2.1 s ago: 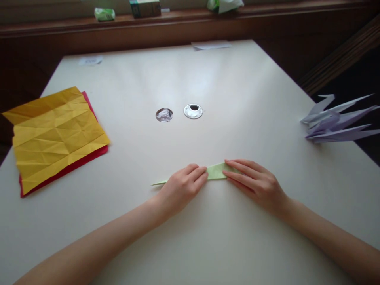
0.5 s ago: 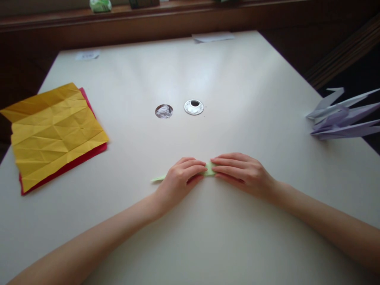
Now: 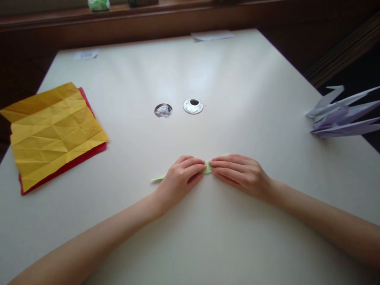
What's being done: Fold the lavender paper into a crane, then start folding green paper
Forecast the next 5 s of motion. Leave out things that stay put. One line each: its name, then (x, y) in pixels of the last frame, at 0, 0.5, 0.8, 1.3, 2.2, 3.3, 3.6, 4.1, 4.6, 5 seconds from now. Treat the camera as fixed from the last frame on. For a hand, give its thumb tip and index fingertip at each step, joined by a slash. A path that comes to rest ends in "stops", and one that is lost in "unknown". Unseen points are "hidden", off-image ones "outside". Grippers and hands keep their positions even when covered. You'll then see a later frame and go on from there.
green folded paper: (208, 168) (208, 168) (208, 168) (208, 168) (203, 169) (200, 169) stops
left hand: (204, 173)/(210, 171) (204, 174)/(209, 170) (204, 174)/(210, 171) (204, 174)/(210, 171) (199, 203)/(199, 175) (152, 183)/(158, 179) (151, 182)/(159, 177) (149, 181)/(156, 179) (146, 178)/(152, 179) (152, 183)/(159, 173)
right hand: (219, 174)/(213, 174) (219, 175)/(213, 175) (219, 175)/(213, 176) (219, 176)/(213, 177) (207, 193)/(206, 168) (209, 190)/(205, 168) stops

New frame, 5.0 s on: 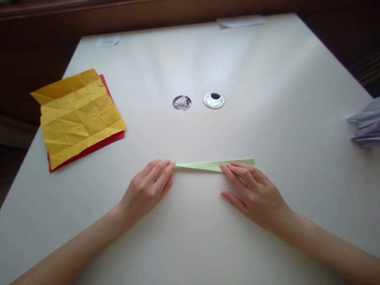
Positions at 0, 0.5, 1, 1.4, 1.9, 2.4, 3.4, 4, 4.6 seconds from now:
left hand: (167, 175)/(176, 167) (169, 177)/(176, 165) (175, 181)/(178, 164) (171, 182)/(177, 166) (178, 183)/(183, 165) (183, 184)/(188, 166) (203, 188)/(201, 165) (214, 200)/(207, 170) (211, 200)/(208, 169)
right hand: (225, 190)/(222, 167) (225, 190)/(223, 167) (225, 190)/(222, 167) (224, 190)/(223, 167) (225, 191)/(223, 167) (224, 190)/(223, 167) (225, 191)/(222, 167) (215, 196)/(211, 169) (230, 206)/(234, 168)

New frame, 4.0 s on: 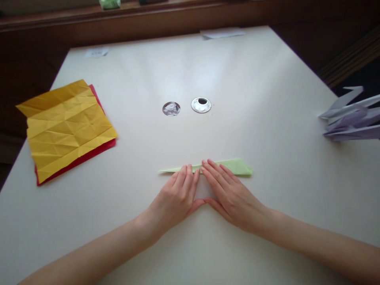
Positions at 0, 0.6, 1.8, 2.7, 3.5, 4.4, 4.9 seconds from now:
green folded paper: (212, 167) (212, 168) (214, 168) (211, 161) (202, 161) (219, 156) (202, 163)
left hand: (205, 201)/(198, 171) (204, 200)/(198, 171) (172, 196)/(177, 173) (179, 165)/(186, 163) (194, 163)/(195, 165) (168, 167)/(169, 170) (169, 167)/(170, 169)
right hand: (207, 196)/(201, 171) (222, 205)/(223, 167) (236, 193)/(233, 166) (220, 164)/(215, 162) (207, 160)/(209, 165) (184, 165)/(185, 169) (204, 163)/(201, 161)

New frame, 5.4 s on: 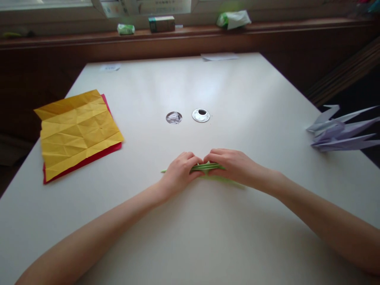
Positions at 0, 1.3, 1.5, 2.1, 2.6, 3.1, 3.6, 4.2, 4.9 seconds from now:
green folded paper: (210, 168) (213, 167) (213, 167) (223, 197) (201, 168) (193, 176) (197, 182) (197, 184) (197, 185)
left hand: (202, 172)/(203, 168) (198, 169)/(199, 168) (197, 169)/(197, 168) (200, 176)/(198, 171) (191, 145)/(176, 127) (192, 150)/(203, 148) (193, 152)/(208, 154) (203, 159)/(209, 155) (200, 158)/(209, 155)
right hand: (211, 170)/(209, 168) (231, 168)/(226, 167) (232, 166)/(230, 170) (224, 189)/(223, 193) (204, 173)/(207, 174) (208, 175)/(206, 181) (208, 179)/(210, 180) (204, 181)/(210, 178) (204, 181)/(209, 178)

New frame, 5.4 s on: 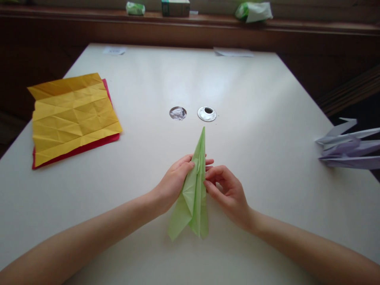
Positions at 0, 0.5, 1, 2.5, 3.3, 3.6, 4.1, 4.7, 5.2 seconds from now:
green folded paper: (195, 189) (196, 185) (199, 184) (218, 185) (209, 181) (215, 183) (216, 176) stops
left hand: (198, 163)/(209, 158) (199, 161)/(208, 155) (200, 159)/(205, 155) (198, 178)/(203, 175) (182, 177)/(180, 178) (183, 182)/(180, 182) (195, 188)/(213, 187) (195, 187)/(207, 188) (196, 188)/(207, 189)
right hand: (206, 182)/(208, 181) (207, 177)/(205, 174) (209, 174)/(210, 171) (215, 173)/(210, 176) (215, 184)/(210, 181) (226, 186)/(221, 179) (225, 176)/(217, 175) (235, 187)/(227, 185) (229, 187)/(221, 187)

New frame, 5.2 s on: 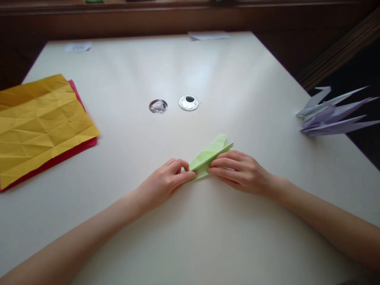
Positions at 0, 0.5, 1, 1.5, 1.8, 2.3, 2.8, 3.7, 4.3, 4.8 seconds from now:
left hand: (186, 179)/(198, 178) (190, 181)/(191, 181) (189, 177)/(191, 180) (187, 177)/(198, 175) (186, 178)/(197, 175) (187, 178)/(197, 175) (180, 206)/(189, 189) (174, 199)/(176, 183) (167, 202)/(172, 186) (166, 196)/(170, 183)
right hand: (219, 173)/(211, 174) (211, 165)/(210, 170) (211, 161)/(212, 164) (211, 159)/(213, 163) (215, 159)/(214, 160) (211, 172)/(203, 171) (210, 183)/(199, 174) (209, 185)/(200, 175) (209, 185)/(198, 176) (208, 184)/(197, 178)

